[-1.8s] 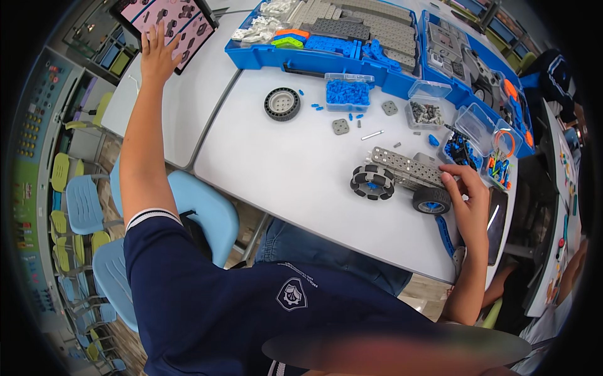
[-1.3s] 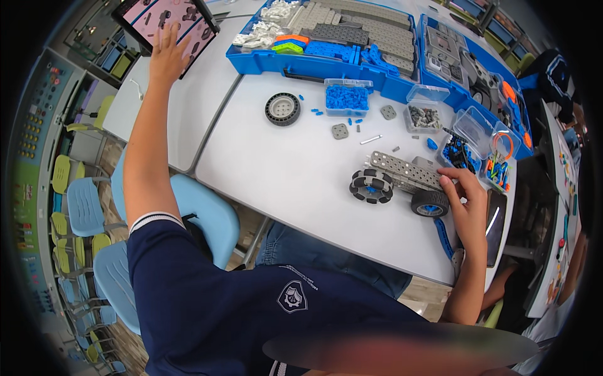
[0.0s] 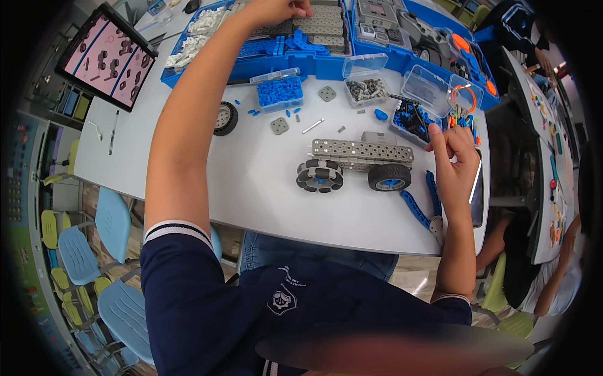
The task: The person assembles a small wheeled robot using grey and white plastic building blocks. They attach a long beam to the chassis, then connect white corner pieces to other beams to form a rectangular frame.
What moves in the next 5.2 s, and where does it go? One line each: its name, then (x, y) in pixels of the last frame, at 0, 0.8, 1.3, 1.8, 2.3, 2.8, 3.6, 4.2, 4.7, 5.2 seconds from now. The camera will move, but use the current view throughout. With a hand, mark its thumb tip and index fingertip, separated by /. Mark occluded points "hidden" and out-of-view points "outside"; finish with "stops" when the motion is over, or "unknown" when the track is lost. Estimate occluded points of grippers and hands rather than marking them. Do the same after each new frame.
left hand: (298, 15)/(303, 13) (280, 9)/(292, 12) (282, 12)/(303, 15) (284, 11)/(307, 16) (295, 9)/(310, 15) (322, 30)/(317, 12) (290, 13)/(277, 8) (289, 18)/(287, 9) (292, 15)/(293, 5) (360, 84)/(369, 66)
right hand: (429, 129)/(432, 148) (422, 131)/(429, 148) (419, 133)/(426, 147) (419, 134)/(426, 147) unknown

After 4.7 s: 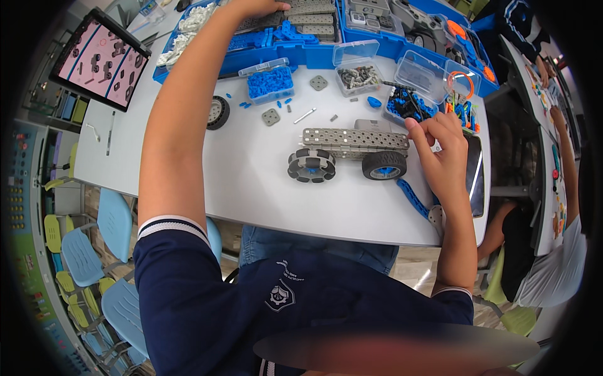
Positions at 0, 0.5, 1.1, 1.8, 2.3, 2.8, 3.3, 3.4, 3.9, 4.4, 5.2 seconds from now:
grey perforated beam: hidden (384, 68) (378, 110) (376, 115) (386, 122) (393, 129) (391, 132) (392, 133) (389, 129) (391, 115) (394, 98)
left hand: (282, 6)/outside (349, 71)/(358, 53) (339, 113)/(346, 91) (342, 120)/(350, 95) (351, 129)/(359, 103) (355, 136)/(364, 108) (357, 137)/(364, 112) (360, 139)/(367, 114) (360, 125)/(365, 114) (361, 111)/(368, 99) (334, 192)/(291, 151)
right hand: (408, 124)/(419, 136) (424, 108)/(430, 82) (411, 113)/(393, 93) (398, 118)/(389, 108) (393, 119)/(389, 115) (388, 130)/(391, 128) (380, 128)/(394, 126) (378, 133)/(394, 131) (390, 129)/(390, 118) (415, 111)/(402, 106) (419, 101)/(406, 91)

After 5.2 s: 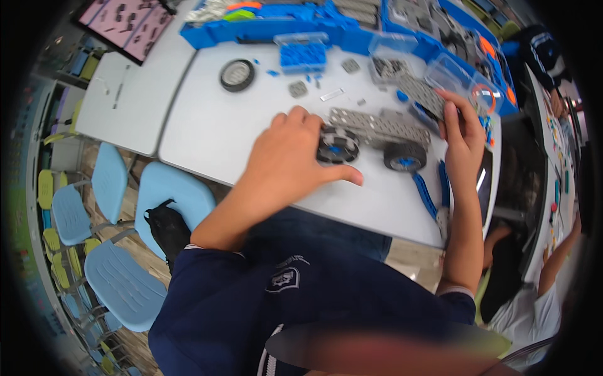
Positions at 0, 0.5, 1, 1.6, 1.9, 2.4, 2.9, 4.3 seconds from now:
grey robot chassis with two wheels: (374, 134) (374, 131) (365, 106) (365, 110) (364, 118) (378, 126) (395, 116) (372, 143)
grey perforated beam: (422, 96) (407, 101) (415, 99) (430, 97) (436, 114) (429, 140) (440, 122) (435, 160)
left hand: (350, 176)/(313, 127) (344, 150)/(321, 117) (353, 119)/(337, 57) (398, 131)/(343, 52) (392, 151)/(348, 66) (399, 176)/(375, 85) (406, 167)/(420, 85) (380, 186)/(393, 122)
right hand: (446, 104)/(435, 92) (429, 103)/(416, 95) (428, 106)/(411, 99) (443, 111)/(436, 90) (440, 137)/(416, 98) (444, 156)/(412, 115) (451, 141)/(430, 96) (419, 192)/(433, 148)

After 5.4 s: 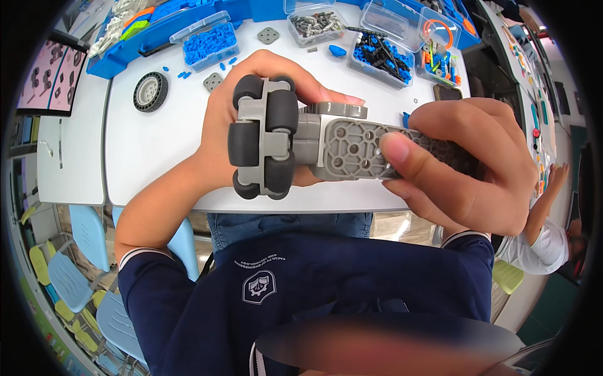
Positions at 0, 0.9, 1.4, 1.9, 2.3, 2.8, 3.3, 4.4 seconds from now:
grey robot chassis with two wheels: (301, 139) (303, 133) (299, 123) (300, 125) (300, 130) (295, 129) (271, 133) (268, 137)
grey perforated beam: (400, 152) (403, 144) (398, 130) (400, 134) (400, 142) (394, 142) (379, 153) (384, 154)
left hand: (319, 179)/(314, 99) (321, 176)/(315, 95) (322, 170)/(312, 86) (331, 169)/(316, 92) (328, 174)/(317, 96) (321, 172)/(313, 93) (283, 165)/(292, 96) (284, 149)/(293, 99)
right hand: (393, 183)/(390, 152) (397, 177)/(394, 139) (389, 172)/(386, 123) (386, 172)/(383, 131) (387, 171)/(386, 141) (391, 167)/(382, 148) (371, 171)/(370, 154) (371, 176)/(345, 162)

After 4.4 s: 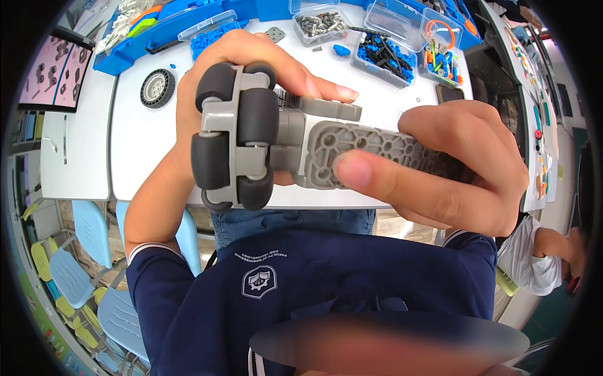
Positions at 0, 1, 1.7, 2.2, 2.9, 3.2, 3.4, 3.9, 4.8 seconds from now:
grey robot chassis with two wheels: (279, 138) (278, 131) (287, 98) (293, 103) (298, 114) (300, 117) (301, 117) (285, 100) (285, 69)
grey perforated beam: (388, 156) (384, 132) (381, 79) (377, 93) (373, 98) (368, 99) (364, 96) (368, 79) outside
left hand: (294, 149)/(302, 103) (306, 160)/(296, 85) (310, 124)/(295, 60) (313, 118)/(303, 60) (307, 111)/(310, 77) (304, 118)/(306, 82) (304, 115)/(309, 81) (305, 115)/(289, 57) (244, 19)/(267, 22)
right hand: (375, 177)/(352, 164) (382, 160)/(341, 139) (354, 108)/(358, 64) (336, 114)/(353, 87) (349, 117)/(353, 79) (347, 119)/(345, 84) (345, 117)/(342, 84) (344, 101)/(345, 53) (322, 126)/(321, 66)

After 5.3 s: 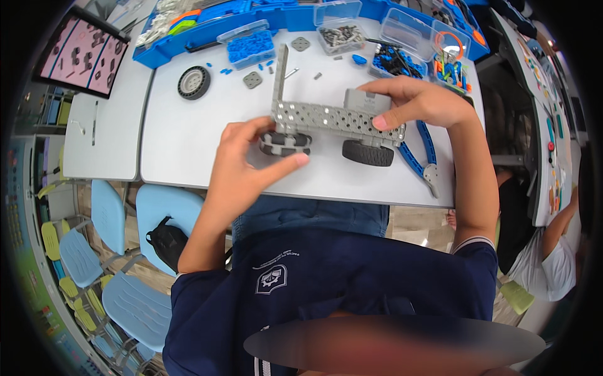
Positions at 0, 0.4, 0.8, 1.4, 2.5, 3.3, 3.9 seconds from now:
grey perforated beam: (280, 80) (282, 88) (288, 87) stops
left hand: (299, 160)/(274, 125) (262, 143)/(245, 125) (122, 74)/(113, 63) (109, 85)/(99, 72) (109, 77)/(101, 59) (105, 74)/(102, 60) (139, 65)/(132, 54)
right hand: (375, 129)/(349, 102) (371, 126)/(352, 93) (375, 131)/(359, 92) stops

